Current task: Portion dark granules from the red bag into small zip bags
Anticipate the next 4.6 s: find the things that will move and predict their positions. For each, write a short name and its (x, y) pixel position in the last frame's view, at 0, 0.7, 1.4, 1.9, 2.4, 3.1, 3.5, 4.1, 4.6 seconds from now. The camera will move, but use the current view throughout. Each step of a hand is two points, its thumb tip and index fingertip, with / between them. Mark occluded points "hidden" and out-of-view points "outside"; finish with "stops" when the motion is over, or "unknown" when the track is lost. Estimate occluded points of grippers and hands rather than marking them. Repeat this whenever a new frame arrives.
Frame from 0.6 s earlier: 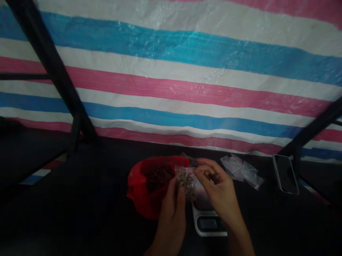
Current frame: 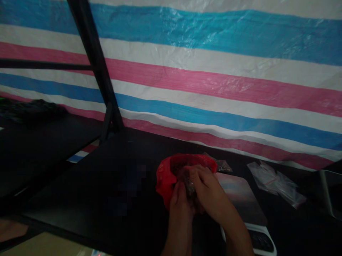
small clear zip bag of granules: (188, 184) (190, 182) (195, 174) (241, 194) (237, 194) (237, 194) (237, 193) (191, 177) (185, 178)
left hand: (183, 180)/(179, 177) (184, 180)/(181, 175) (189, 180)/(189, 167) (202, 187)/(200, 172) (206, 187)/(205, 177) (199, 189)/(196, 179) (210, 197)/(213, 190) (189, 178)/(181, 172) (184, 180)/(179, 176)
right hand: (190, 167)/(181, 172) (194, 164)/(183, 170) (206, 167)/(204, 155) (251, 181)/(244, 184) (268, 181)/(255, 179) (256, 183)/(249, 180) (251, 181)/(248, 173) (195, 164)/(190, 158) (188, 168)/(180, 160)

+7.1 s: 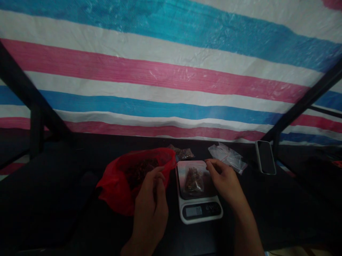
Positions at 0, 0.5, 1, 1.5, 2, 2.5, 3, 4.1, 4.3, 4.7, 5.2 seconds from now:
small clear zip bag of granules: (193, 180) (185, 181) (145, 193) (142, 202) (127, 201) (144, 191) (150, 189) (135, 205) (136, 200) (145, 190) (144, 191)
small clear scoop cup: hidden hidden hidden (149, 171) (134, 171) (150, 176) (154, 180) (145, 172) (147, 167) (150, 182) (148, 171)
left hand: (160, 179)/(164, 171) (174, 187)/(167, 170) (155, 182)/(149, 181) (143, 201)/(145, 190) (131, 197)/(128, 192) (142, 190)/(140, 176) (154, 184)/(149, 171) (136, 201)/(136, 190) (136, 192)/(137, 183) (146, 189)/(145, 178) (147, 183)/(142, 176)
right hand: (206, 161)/(202, 163) (192, 167)/(192, 166) (156, 167)/(150, 161) (147, 175)/(141, 167) (133, 178)/(127, 169) (152, 178)/(140, 171) (162, 181)/(135, 179) (145, 176)/(137, 168) (147, 172)/(140, 162) (153, 183)/(132, 182) (153, 173)/(138, 169)

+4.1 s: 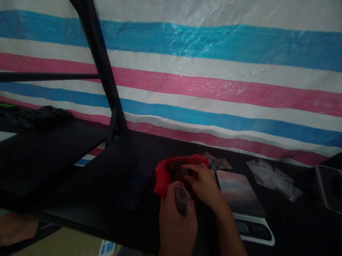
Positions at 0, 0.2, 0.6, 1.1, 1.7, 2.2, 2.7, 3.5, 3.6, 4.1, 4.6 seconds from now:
small clear zip bag of granules: (182, 200) (183, 196) (190, 189) (190, 189) (189, 189) (236, 192) (234, 190) (234, 190) (234, 190) (236, 190) (231, 194)
small clear scoop cup: (184, 172) (189, 169) (197, 183) (196, 172) (185, 171) stops
left hand: (186, 196)/(184, 186) (186, 189)/(184, 181) (194, 188)/(191, 178) (196, 183)/(189, 176) (201, 188)/(182, 168) (212, 197)/(207, 178) (211, 198)/(215, 189) (200, 192)/(204, 185) (201, 192)/(206, 185) (212, 197)/(217, 190) (218, 188)/(213, 181)
right hand: (188, 176)/(181, 167) (193, 173)/(187, 162) (205, 184)/(191, 178) (207, 175)/(197, 168) (196, 188)/(192, 187) (249, 178)/(243, 181) (282, 176)/(268, 176) (259, 175)/(251, 176) (253, 177)/(247, 177) (247, 175)/(244, 170) (236, 182)/(238, 175)

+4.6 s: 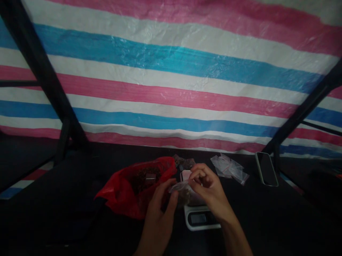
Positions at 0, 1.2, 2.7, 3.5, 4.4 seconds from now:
small clear zip bag of granules: (186, 192) (164, 189) (196, 163) stops
small clear zip bag: hidden hidden (216, 163) (169, 199) (131, 196)
small clear scoop cup: (151, 178) (151, 178) (151, 178) (151, 178) (155, 169)
red plastic bag of dark granules: (139, 186) (139, 186) (139, 186) (139, 186) (152, 180)
left hand: (174, 189)/(175, 182) (155, 186)/(158, 185) (161, 195)/(164, 189) (169, 199)/(170, 187) (132, 190)/(135, 185)
right hand: (188, 179)/(191, 172) (157, 184)/(160, 168) (217, 163)/(218, 157) (177, 183)/(170, 171) (161, 170)/(152, 165)

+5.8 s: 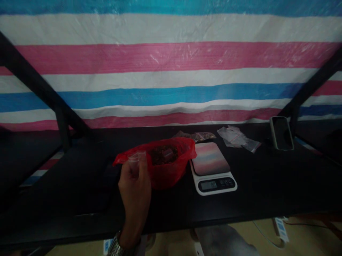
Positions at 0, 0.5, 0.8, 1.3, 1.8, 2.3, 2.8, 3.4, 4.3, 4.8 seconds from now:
small clear zip bag: (137, 162) (131, 162) (139, 168) (139, 168) (139, 168) (140, 167) (139, 166) (148, 166) (147, 171) (131, 183)
small clear scoop cup: (168, 153) (167, 155) (166, 156) (169, 158) (174, 156) (168, 156) (163, 154) (153, 159) (151, 163) (174, 147)
red plastic bag of dark granules: (160, 162) (160, 162) (160, 162) (160, 162) (160, 162) (155, 161) (150, 163) (141, 167) stops
left hand: (145, 152)/(145, 167) (141, 154)/(140, 166) (147, 163)/(140, 161) (151, 163)/(145, 157) (148, 162)/(143, 157) (151, 166)/(149, 155) (148, 160)/(144, 155) (149, 165)/(148, 155) (151, 169)/(152, 160) (137, 169)/(131, 168)

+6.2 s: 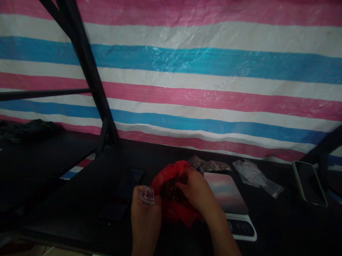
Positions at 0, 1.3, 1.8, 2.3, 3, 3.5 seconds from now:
small clear zip bag: (147, 196) (153, 193) (167, 193) (169, 190) (159, 190) (150, 191)
small clear scoop cup: (180, 182) (178, 182) (173, 186) (174, 182) (181, 181) (175, 183)
left hand: (157, 194)/(149, 194) (165, 185)/(155, 187) (172, 187)/(170, 187) (174, 192)/(172, 178) (166, 188)/(159, 183) (162, 188)/(155, 182)
right hand: (179, 184)/(177, 178) (180, 178)/(178, 180) (172, 195)/(168, 186) (176, 193)/(165, 179) (181, 182)/(177, 173) (170, 181)/(166, 185)

